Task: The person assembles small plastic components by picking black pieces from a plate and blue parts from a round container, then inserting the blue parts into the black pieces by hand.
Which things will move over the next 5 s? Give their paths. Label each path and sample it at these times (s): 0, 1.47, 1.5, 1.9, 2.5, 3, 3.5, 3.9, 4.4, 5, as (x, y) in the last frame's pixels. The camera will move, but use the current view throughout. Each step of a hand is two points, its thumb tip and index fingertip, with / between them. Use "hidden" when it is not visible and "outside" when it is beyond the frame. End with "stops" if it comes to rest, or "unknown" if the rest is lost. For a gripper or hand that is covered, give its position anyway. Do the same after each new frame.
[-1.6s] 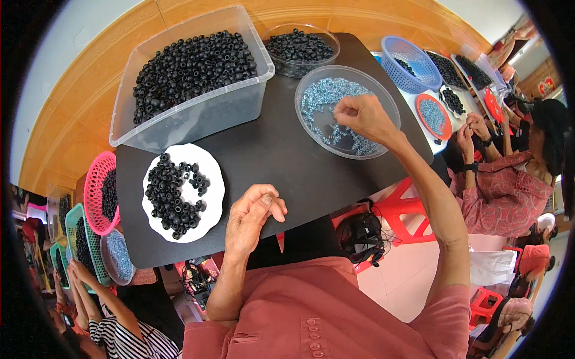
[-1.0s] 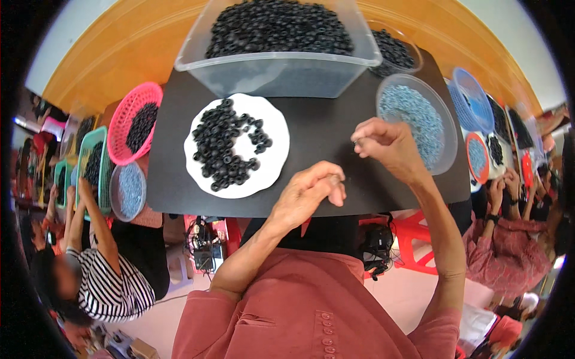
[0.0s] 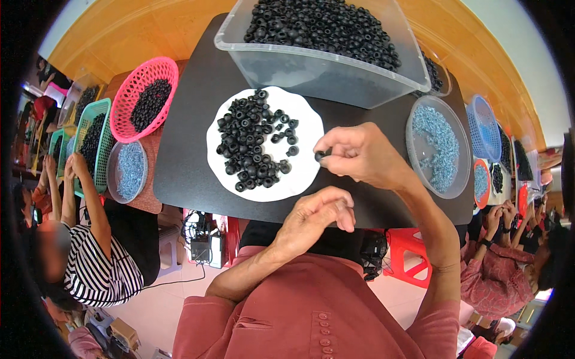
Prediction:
black plastic bead piece: (320, 155) (363, 178) (363, 177) (363, 175) (363, 174) (356, 171) (359, 173) (369, 180) (382, 202) (385, 204)
left hand: (341, 203)/(353, 207) (355, 176)/(366, 173) (355, 175)/(365, 172) (354, 174)/(366, 171) (353, 174)/(363, 172) (350, 172)/(358, 170) (354, 173)/(362, 170) (362, 179)/(370, 174) (377, 203)/(387, 201) (379, 204)/(390, 203)
right hand: (331, 164)/(323, 155) (380, 165)/(367, 165) (380, 165)/(368, 164) (375, 168)/(369, 166) (373, 176)/(371, 174) (425, 157)/(420, 152) (453, 146)/(450, 139) (397, 139)/(393, 131) (306, 129)/(296, 120) (288, 130)/(291, 130)

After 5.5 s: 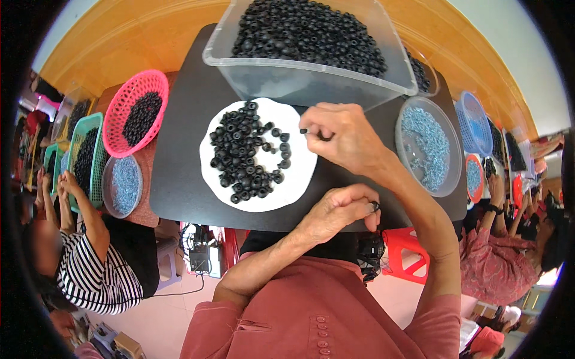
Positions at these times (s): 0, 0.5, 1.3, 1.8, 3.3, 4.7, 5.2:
black plastic bead piece: (375, 206) (369, 205) (355, 181) (360, 183) (358, 183) (360, 185) (359, 188)
black plastic bead piece: (304, 131) (350, 157) (366, 170) hidden hidden hidden hidden
left hand: (371, 208)/(380, 207) (364, 205)/(373, 202) (350, 180)/(359, 179) (355, 185)/(361, 182) (353, 184)/(361, 181) (357, 188)/(361, 185) (356, 188)/(362, 188)
right hand: (315, 136)/(312, 128) (356, 164)/(355, 156) (372, 173)/(366, 165) (369, 183)/(365, 178) (364, 187)/(364, 181) (368, 192)/(370, 189) (368, 196)/(369, 192)

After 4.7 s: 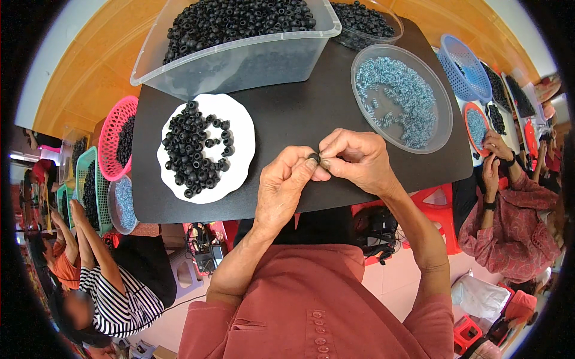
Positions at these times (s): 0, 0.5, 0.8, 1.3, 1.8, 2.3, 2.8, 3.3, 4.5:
black plastic bead piece: (314, 158) (314, 160) (316, 166) (321, 171) (321, 171) (322, 172) (322, 169) (327, 144) hidden
left hand: (311, 161)/(318, 157) (309, 161)/(320, 161) (310, 164)/(320, 165) (314, 167)/(325, 167) (316, 168)/(326, 168) (319, 170)/(328, 171) (319, 168)/(328, 174) (307, 164)/(322, 169) (338, 186)/(344, 185)
right hand: (326, 163)/(327, 160) (326, 169)/(327, 164) (322, 173)/(314, 157) (325, 183)/(315, 165) (324, 178)/(321, 166) (324, 174)/(324, 168) (324, 169)/(325, 168) (335, 143)/(333, 134) (223, 146)/(210, 140)

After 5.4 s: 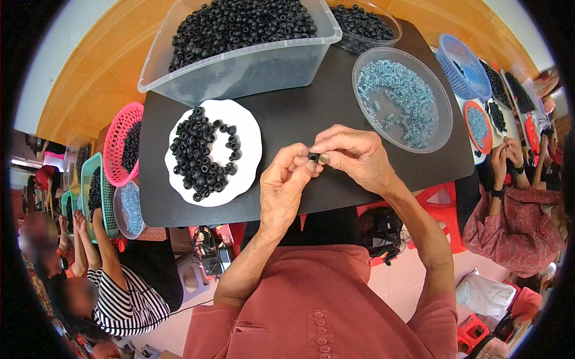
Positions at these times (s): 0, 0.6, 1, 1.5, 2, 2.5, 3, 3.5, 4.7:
black plastic bead piece: (314, 157) (309, 162) (307, 162) (308, 163) (310, 162) (311, 160) (313, 160) (311, 161) (335, 171)
small translucent blue insert: hidden hidden hidden hidden (386, 104) (363, 113) (316, 160) hidden hidden
left hand: (310, 164)/(310, 151) (307, 168)/(309, 157) (305, 166)/(309, 157) (307, 168)/(310, 158) (309, 168)/(312, 156) (311, 164)/(314, 157) (312, 165)/(315, 158) (312, 166)/(318, 156) (334, 181)/(336, 169)
right hand: (325, 157)/(318, 152) (324, 168)/(326, 162) (399, 100)/(394, 95) (398, 99)/(397, 95) (393, 106)/(388, 99) (372, 120)/(370, 112) (326, 167)/(327, 159) (325, 150)/(316, 144) (286, 122)/(278, 120)

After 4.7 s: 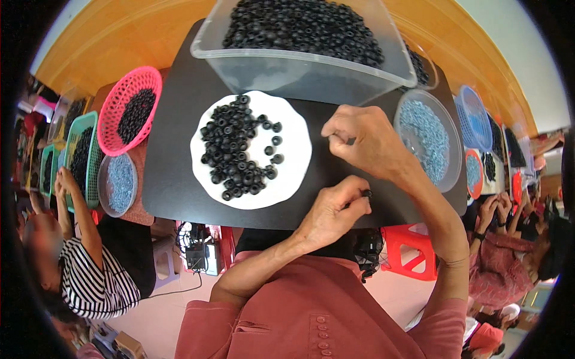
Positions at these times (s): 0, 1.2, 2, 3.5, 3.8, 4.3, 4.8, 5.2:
black plastic bead piece: (367, 194) (353, 179) (354, 178) (354, 181) (353, 179) (356, 183) (358, 186) (357, 181)
left hand: (364, 203)/(367, 193) (349, 183)/(358, 178) (349, 182)/(355, 176) (348, 180)/(357, 181) (348, 177)/(356, 177) (350, 180)/(358, 187) (355, 185)/(358, 188) (351, 178)/(361, 188)
right hand: (339, 139)/(332, 134) (358, 168)/(352, 158) (365, 176)/(359, 168) (362, 191)/(357, 175) (362, 186)/(364, 180) (362, 191)/(361, 182) (361, 196)/(354, 184) (364, 185)/(357, 180)

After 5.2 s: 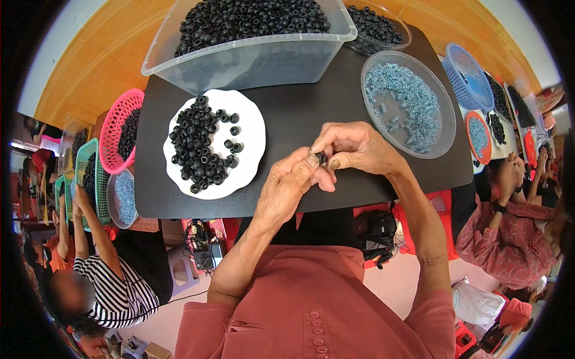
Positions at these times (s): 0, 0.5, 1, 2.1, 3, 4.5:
black plastic bead piece: (321, 158) (322, 158) (410, 16) hidden hidden hidden
black plastic bead piece: hidden hidden hidden (269, 119) (316, 154) (324, 161)
left hand: (311, 155)/(329, 165) (315, 156)/(330, 165) (324, 155)/(338, 158) (323, 165)/(337, 164) (306, 154)/(319, 147) (322, 167)/(323, 153)
right hand: (328, 161)/(321, 156) (326, 158)/(326, 158) (421, 24)/(420, 17) (282, 121)/(278, 114) (330, 154)/(327, 148) (334, 166)/(335, 162)

